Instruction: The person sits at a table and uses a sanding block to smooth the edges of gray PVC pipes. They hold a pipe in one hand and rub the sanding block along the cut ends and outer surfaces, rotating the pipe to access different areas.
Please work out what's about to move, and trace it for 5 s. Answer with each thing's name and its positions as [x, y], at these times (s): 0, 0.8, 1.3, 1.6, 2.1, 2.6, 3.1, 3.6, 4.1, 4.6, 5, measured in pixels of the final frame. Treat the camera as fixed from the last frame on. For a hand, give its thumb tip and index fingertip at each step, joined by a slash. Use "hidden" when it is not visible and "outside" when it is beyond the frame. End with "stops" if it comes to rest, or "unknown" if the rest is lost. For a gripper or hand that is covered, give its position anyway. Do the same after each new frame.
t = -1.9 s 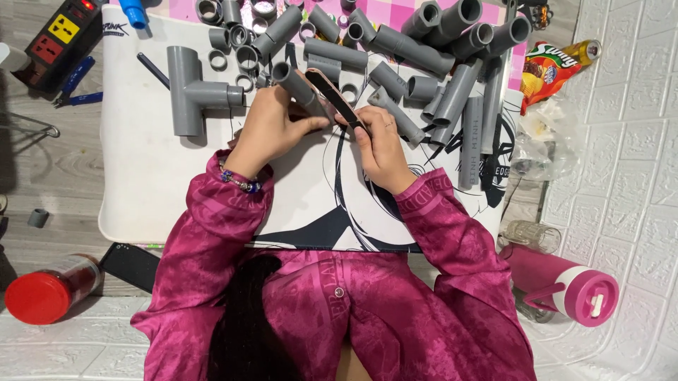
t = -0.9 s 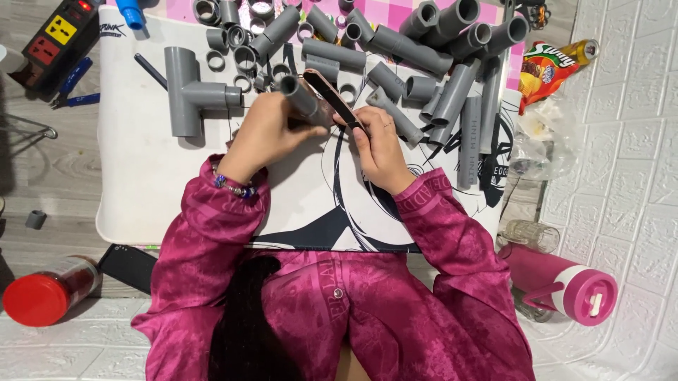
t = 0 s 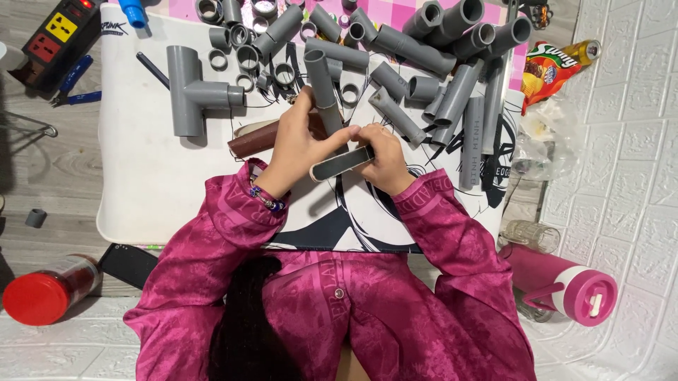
gray PVC pipe: [325, 97] [320, 96] [324, 94] [329, 98] [305, 78] [333, 100] [337, 104] [350, 128] [331, 127] [315, 122] [313, 121]
black sanding file: [343, 163] [335, 168] [331, 170] [330, 174] [325, 159] [324, 164] [323, 167] stops
left hand: [358, 129]/[327, 100] [349, 124]/[325, 88] [354, 129]/[329, 98] [359, 135]/[332, 106] [334, 107]/[308, 65] [335, 115]/[335, 82] [337, 113]/[343, 85] [342, 118]/[354, 112] [323, 122]/[340, 110] [318, 123]/[333, 104] [324, 125]/[334, 111]
right hand: [346, 145]/[355, 141] [341, 147]/[343, 133] [345, 152]/[349, 144] [344, 158]/[350, 151] [347, 156]/[335, 124] [335, 145]/[333, 124] [341, 145]/[337, 127] [352, 149]/[353, 148] [335, 144]/[339, 133] [333, 143]/[332, 122] [333, 144]/[332, 122]

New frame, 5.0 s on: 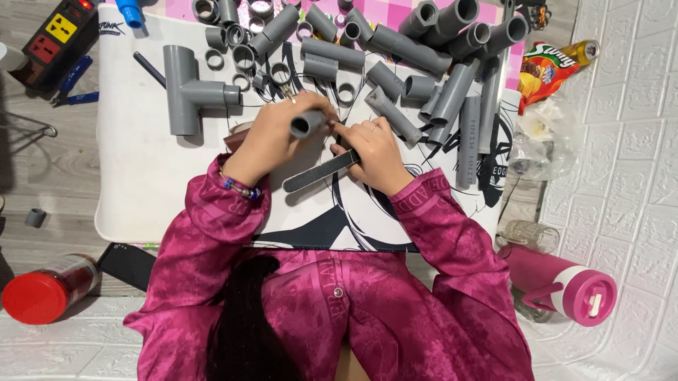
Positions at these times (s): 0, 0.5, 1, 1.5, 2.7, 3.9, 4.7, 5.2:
gray PVC pipe: [310, 121] [297, 103] [312, 112] [301, 97] [314, 81] [285, 94] [286, 95] [290, 107]
black sanding file: [322, 171] [329, 182] [337, 193] [322, 169] stops
left hand: [322, 124]/[331, 110] [328, 121]/[313, 94] [338, 137]/[327, 106] [330, 113]/[303, 79] [321, 96]/[301, 62] [311, 110]/[299, 89] [308, 107]/[297, 94] [310, 121]/[300, 105]
right hand: [331, 143]/[330, 122] [330, 147]/[332, 132] [332, 159]/[345, 148] [334, 140]/[334, 123] [346, 136]/[330, 113] [344, 137]/[330, 117] stops

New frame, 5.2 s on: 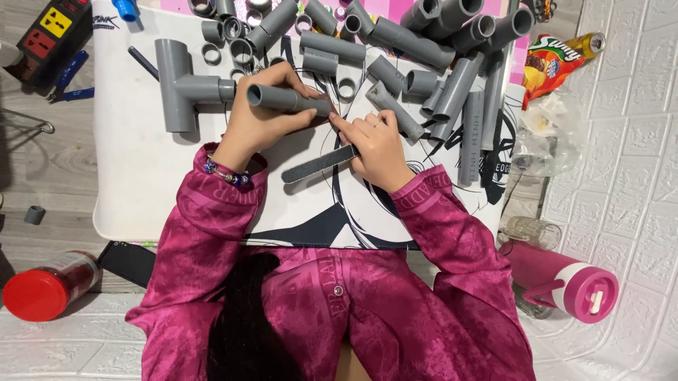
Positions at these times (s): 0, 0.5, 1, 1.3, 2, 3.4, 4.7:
gray PVC pipe: [291, 102] [272, 87] [314, 117] [312, 116] [315, 107] [336, 99] [300, 94]
black sanding file: [321, 164] [329, 178] [330, 187] [333, 193] [347, 201] [342, 203] [341, 145]
left hand: [312, 116]/[302, 100] [301, 96]/[276, 57] [338, 131]/[330, 88] [337, 130]/[329, 85] [339, 133]/[314, 44] [348, 153]/[338, 72] [332, 130]/[324, 94]
right hand: [347, 133]/[332, 115] [337, 136]/[337, 124] [346, 144]/[345, 142] [326, 166]/[343, 147] [341, 164]/[344, 148] [341, 159]/[343, 149] [363, 139]/[364, 123]

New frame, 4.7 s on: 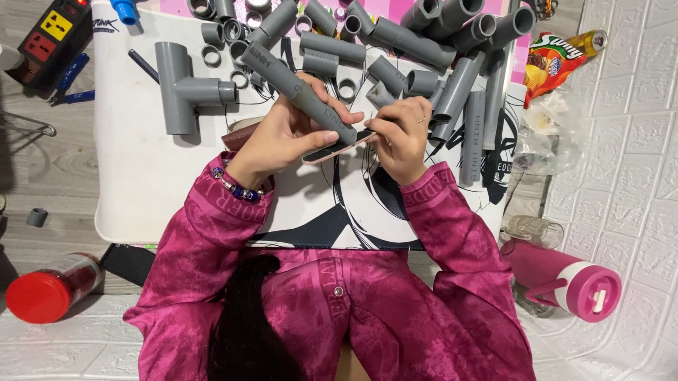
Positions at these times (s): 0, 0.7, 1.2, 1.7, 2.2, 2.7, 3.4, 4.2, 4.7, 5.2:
gray PVC pipe: [300, 95] [301, 91] [310, 97] [316, 103] [311, 99] [320, 104] [321, 99] [316, 95] stops
black sanding file: [341, 146] [348, 152] [351, 156] [336, 175] [348, 160] [326, 170] [331, 164] [326, 163] [343, 157] [331, 160]
left hand: [333, 132]/[324, 96] [334, 129]/[320, 89] [342, 139]/[334, 101] [346, 142]/[336, 107] [344, 138]/[335, 102] [350, 143]/[342, 107] [351, 135]/[343, 100] [341, 137]/[340, 98] [341, 134]/[335, 103] [343, 133]/[334, 103]
right hand: [363, 140]/[364, 124] [361, 138]/[362, 121] [373, 124]/[375, 121] [354, 151]/[365, 137] [367, 139]/[379, 126] [348, 158]/[365, 151] [351, 152]/[367, 144] [355, 152]/[355, 152] [372, 142]/[369, 146] [362, 150]/[360, 154]

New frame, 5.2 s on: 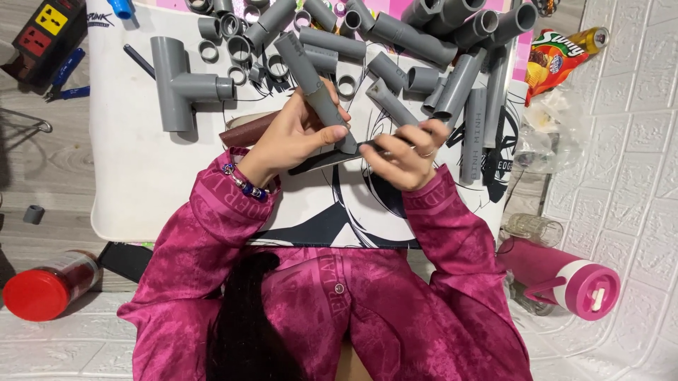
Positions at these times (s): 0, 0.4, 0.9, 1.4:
black sanding file: [333, 158] [375, 132] [325, 176] [345, 164]
right hand: [364, 148]/[361, 151] [416, 123]/[409, 120] [350, 148]/[360, 145] [374, 142]/[379, 130]

